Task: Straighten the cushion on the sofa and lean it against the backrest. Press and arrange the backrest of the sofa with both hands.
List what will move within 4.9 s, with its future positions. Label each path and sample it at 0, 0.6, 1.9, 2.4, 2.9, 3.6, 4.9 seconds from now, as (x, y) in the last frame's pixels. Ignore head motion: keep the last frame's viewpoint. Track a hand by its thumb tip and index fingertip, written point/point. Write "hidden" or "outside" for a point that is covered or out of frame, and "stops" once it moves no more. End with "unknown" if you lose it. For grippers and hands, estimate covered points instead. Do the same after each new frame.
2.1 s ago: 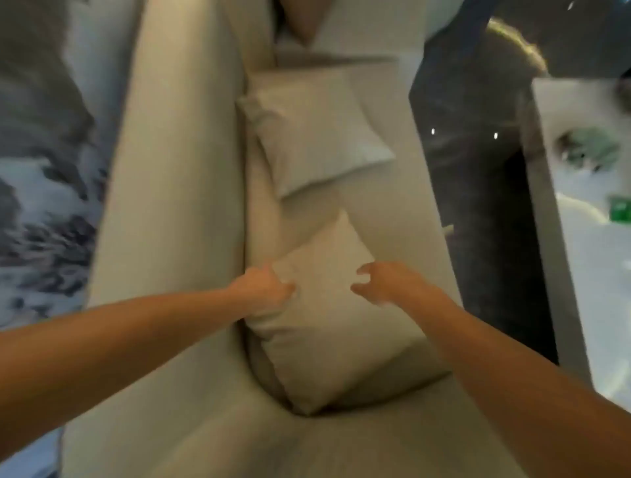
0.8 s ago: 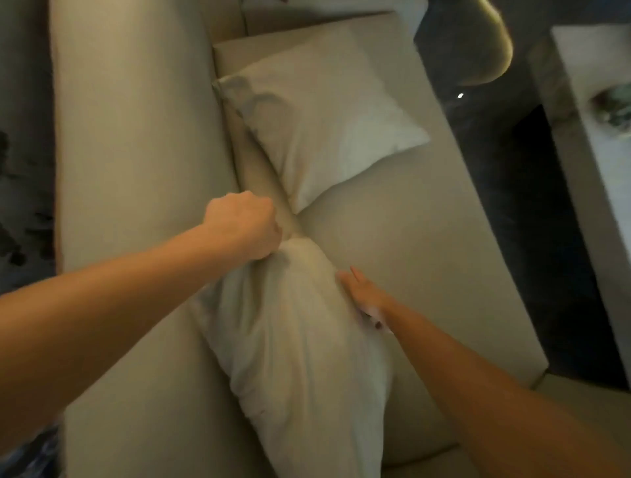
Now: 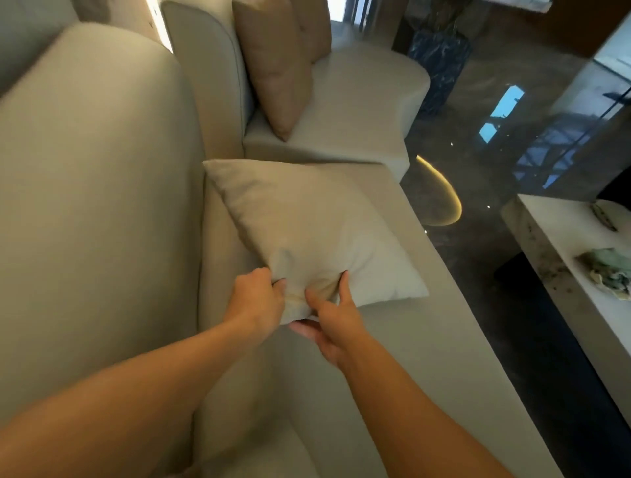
beige square cushion: (314, 237) (221, 151) (221, 178) stops
curved cream sofa: (296, 375) (296, 375) (296, 375) outside outside outside outside
left hand: (281, 277)/(274, 290) (159, 191)/(160, 199) unknown
right hand: (302, 293)/(340, 272) (175, 235)/(172, 231) unknown

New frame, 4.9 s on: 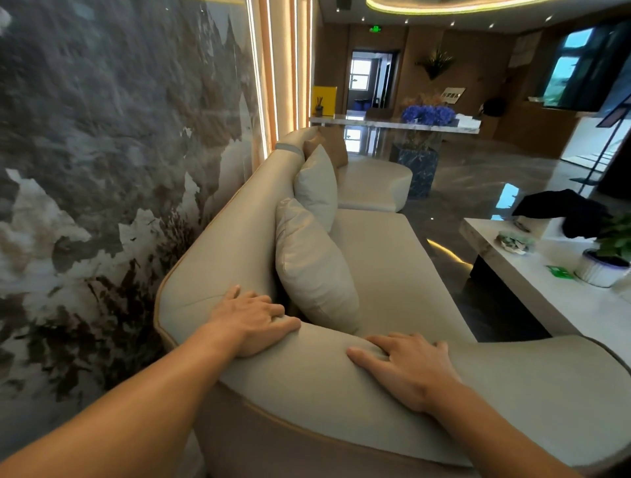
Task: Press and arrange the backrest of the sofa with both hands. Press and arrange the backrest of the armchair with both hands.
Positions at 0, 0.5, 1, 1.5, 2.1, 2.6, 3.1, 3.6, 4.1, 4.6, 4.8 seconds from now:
curved cream sofa: (375, 306) (385, 309) (370, 284) (354, 267) (352, 261) outside stops
left hand: (299, 319)/(286, 324) (302, 329)/(295, 320) (290, 292)/(287, 291) (276, 266)/(276, 270) (274, 269)/(272, 271) (465, 380)/(417, 393) unknown
right hand: (354, 341)/(356, 336) (368, 350)/(376, 350) (349, 307)/(358, 316) (325, 280)/(338, 294) (336, 285)/(343, 287) (576, 439)/(567, 446) unknown

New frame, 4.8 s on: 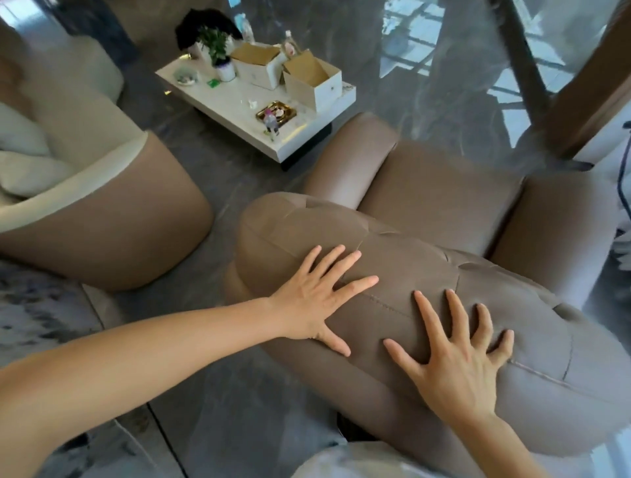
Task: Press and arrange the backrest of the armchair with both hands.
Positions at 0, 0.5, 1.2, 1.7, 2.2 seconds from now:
brown leather armchair: (429, 276) (498, 298) (581, 294) outside outside
left hand: (352, 348)/(371, 271) (506, 409)/(493, 314) outside/(628, 324) outside outside
right hand: (388, 339)/(416, 298) (549, 381)/(548, 319) outside outside outside

